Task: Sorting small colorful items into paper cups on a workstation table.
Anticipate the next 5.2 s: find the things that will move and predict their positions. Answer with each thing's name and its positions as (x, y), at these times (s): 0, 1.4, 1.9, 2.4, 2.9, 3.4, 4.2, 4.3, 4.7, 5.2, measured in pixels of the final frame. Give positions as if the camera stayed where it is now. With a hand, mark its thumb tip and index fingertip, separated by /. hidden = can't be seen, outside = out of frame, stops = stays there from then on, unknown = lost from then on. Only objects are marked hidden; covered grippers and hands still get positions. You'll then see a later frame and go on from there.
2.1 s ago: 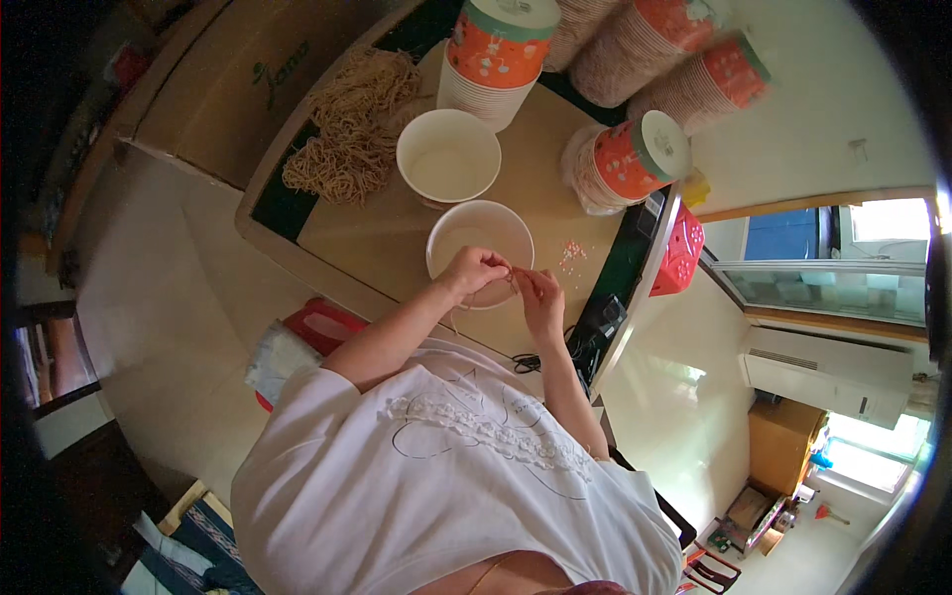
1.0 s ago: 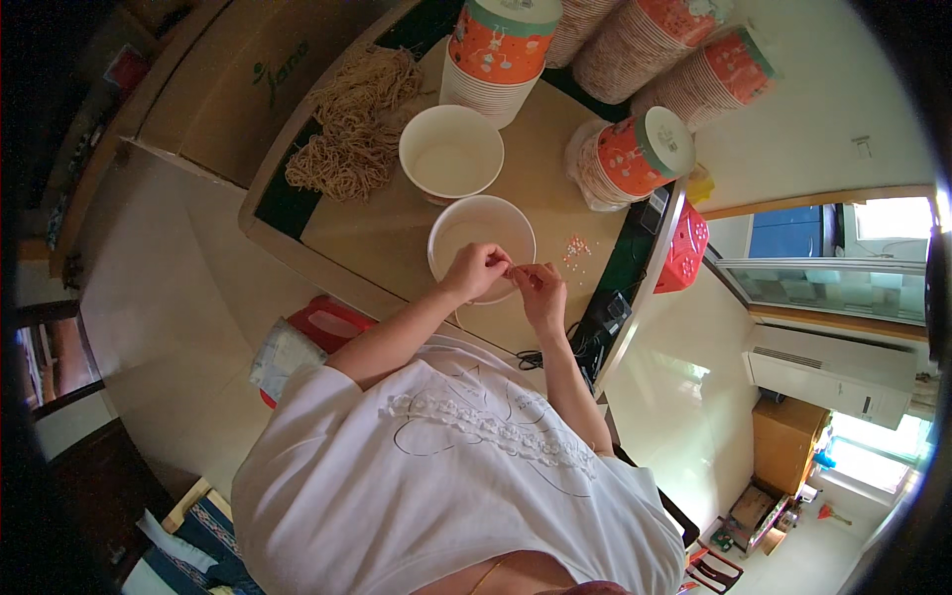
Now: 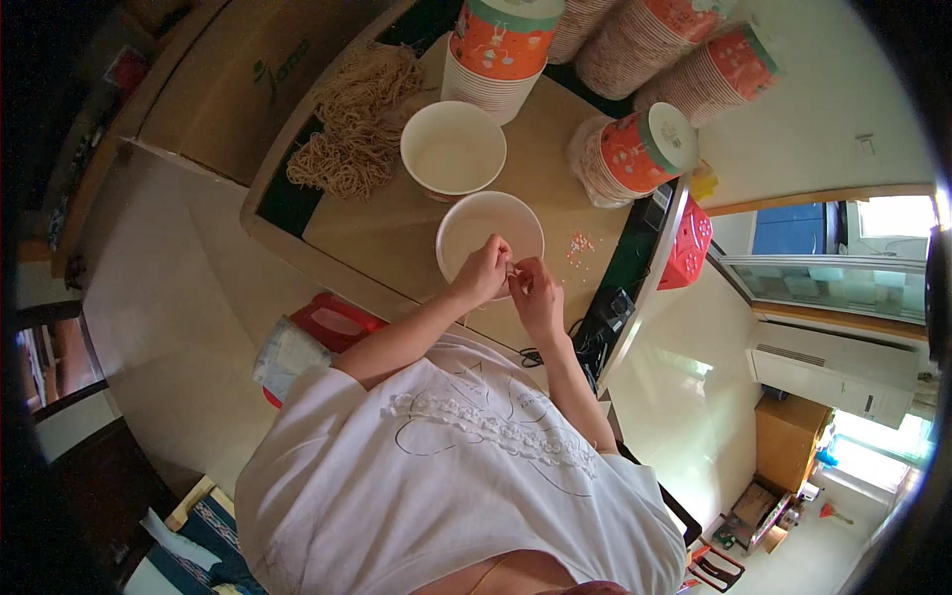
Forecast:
orange paper bucket with white interior: (489, 244) (488, 255) (485, 257) (485, 259) (484, 260) (484, 258) (502, 253) (522, 240) (503, 258) (487, 254)
piece of tan twine: (503, 277) (519, 290) (516, 283) (512, 282) (511, 279) (510, 273) (515, 305) (511, 304) (504, 306) (491, 304)
left hand: (503, 254)/(504, 254) (517, 280)/(515, 276) (517, 278)/(517, 274) (516, 270)/(505, 271) (511, 265)/(502, 265) (500, 257)/(495, 257) (484, 305)/(488, 289) (467, 313)/(470, 299) (482, 295)/(484, 280) (489, 307)/(495, 290)
right hand: (516, 277)/(521, 271) (528, 294)/(532, 292) (518, 292)/(520, 292) (517, 290)/(518, 292) (517, 290)/(517, 290) (519, 285)/(519, 287) (548, 270)/(556, 248) (561, 270)/(574, 248) (545, 282)/(560, 256) (484, 319)/(490, 309)

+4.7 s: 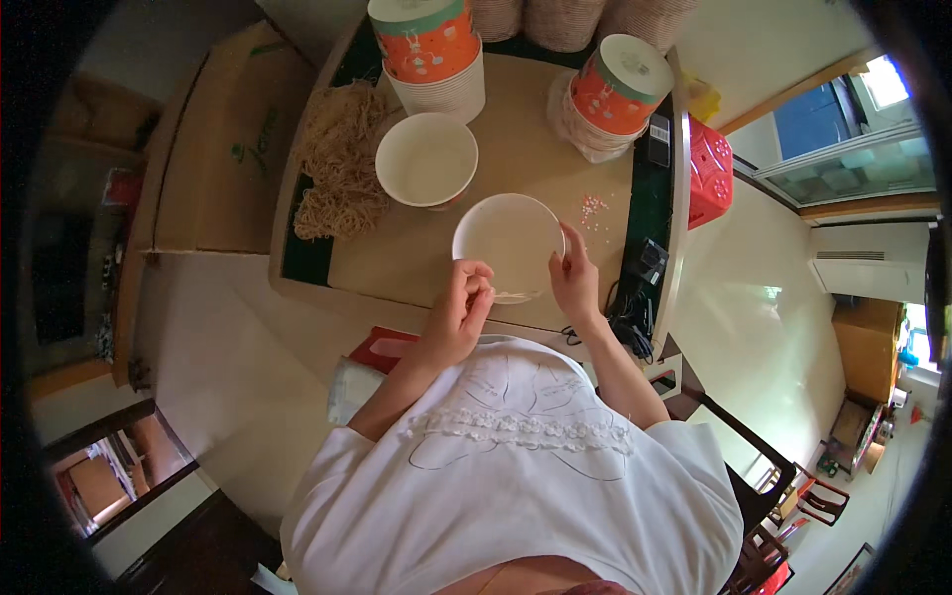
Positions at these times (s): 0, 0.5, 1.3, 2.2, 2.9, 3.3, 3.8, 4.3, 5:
orange paper bucket with white interior: (509, 247) (481, 251) (497, 256) (515, 271) (508, 262) (515, 266) (503, 294) stops
piece of tan twine: (512, 296) (501, 297) (463, 291) (485, 316) (509, 314) (516, 313) (532, 296) (549, 277) (562, 275)
left hand: (487, 292)/(484, 277) (498, 301)/(498, 283) (432, 275)/(422, 259) (460, 334)/(475, 319) (487, 338)/(509, 319) (517, 327)/(529, 308) (473, 335)/(473, 328) (540, 282)/(553, 254) (555, 278)/(555, 283)
right hand: (558, 257)/(564, 226) (502, 313)/(503, 302) (519, 313)/(522, 309) (484, 299)/(467, 309) (512, 311)/(517, 311) (526, 323)/(520, 327) (594, 261)/(579, 255) (564, 287)/(559, 250) (571, 283)/(566, 263)

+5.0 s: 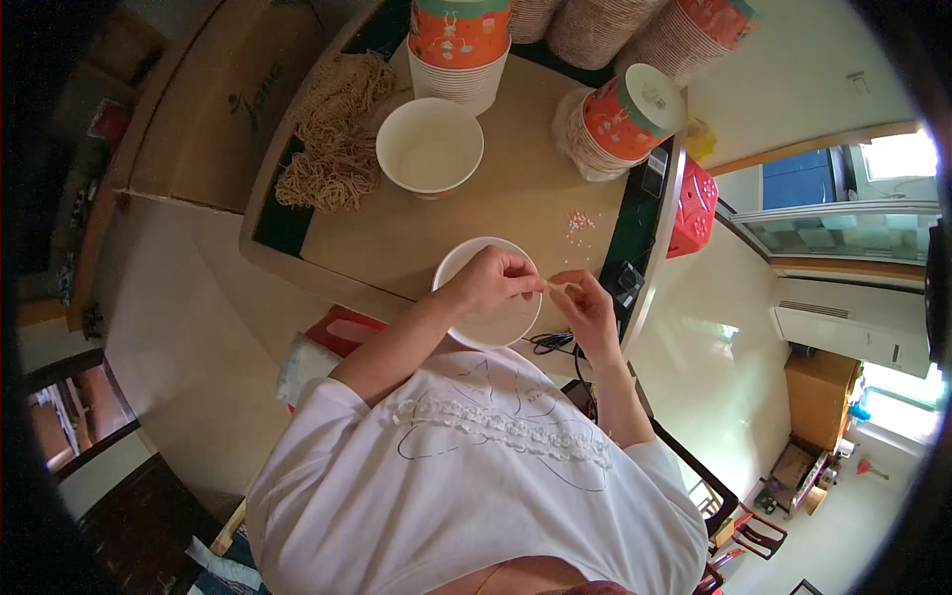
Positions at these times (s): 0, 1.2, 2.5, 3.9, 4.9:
orange paper bucket with white interior: (486, 293) (483, 293) (468, 270) (500, 298) (498, 293)
piece of tan twine: (547, 286) (536, 295) (499, 284) (519, 279) (470, 254)
left hand: (541, 287)/(540, 292) (536, 294)/(531, 297) (494, 300)/(498, 278) (518, 275)/(515, 276) (500, 276)/(500, 268)
right hand: (555, 294)/(553, 274) (543, 296)/(542, 298) (507, 287)/(512, 277) (530, 290)/(532, 283) (531, 324)/(533, 322)

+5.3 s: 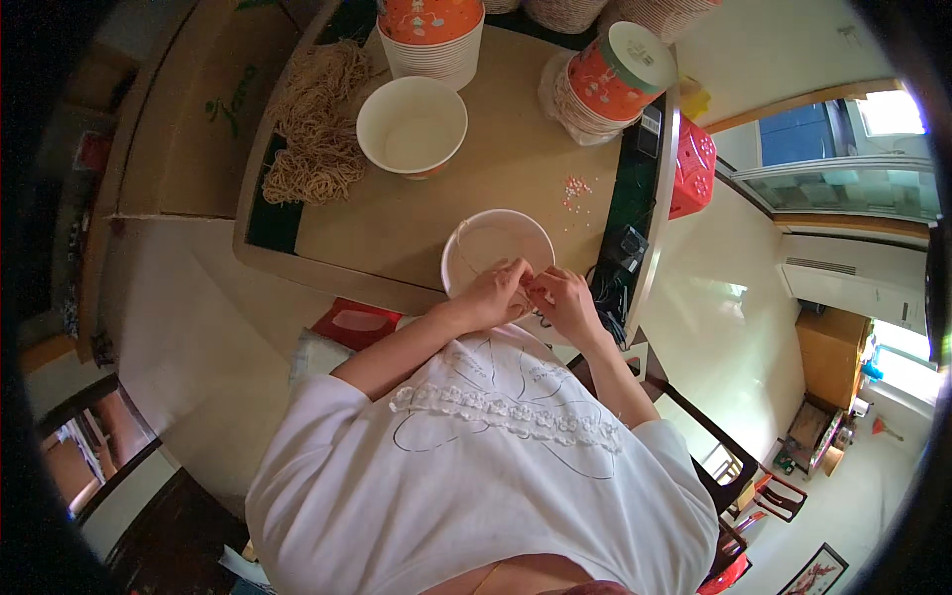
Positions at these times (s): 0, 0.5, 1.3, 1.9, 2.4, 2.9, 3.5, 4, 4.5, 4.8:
piece of tan twine: (469, 260) (520, 305) (514, 300) (516, 298) (515, 297) (518, 296) (517, 295) (508, 292) stops
left hand: (522, 300)/(525, 279) (518, 316)/(515, 310) (516, 294)/(516, 299) (515, 296)/(520, 294) (515, 295)/(519, 293) (514, 297)/(516, 292) (504, 286)/(504, 286) (498, 290)/(504, 284) (510, 283)/(508, 290) (511, 277)/(506, 286)

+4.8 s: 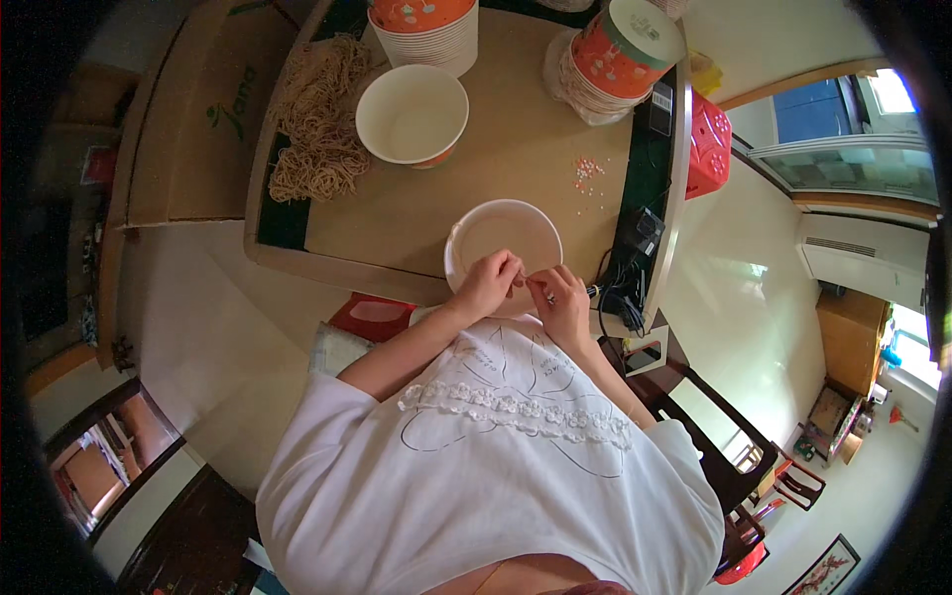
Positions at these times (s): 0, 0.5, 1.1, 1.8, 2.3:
orange paper bucket with white interior: (503, 256) (499, 254) (495, 248) (470, 270) (569, 160)
left hand: (523, 264)/(519, 274) (523, 262)/(512, 265) (527, 286)/(521, 287) (572, 310)/(569, 315) (674, 291)/(669, 286)
right hand: (532, 287)/(533, 282) (533, 287)/(534, 285) (539, 293)/(542, 287) (544, 300)/(550, 286) (630, 207)/(620, 184)

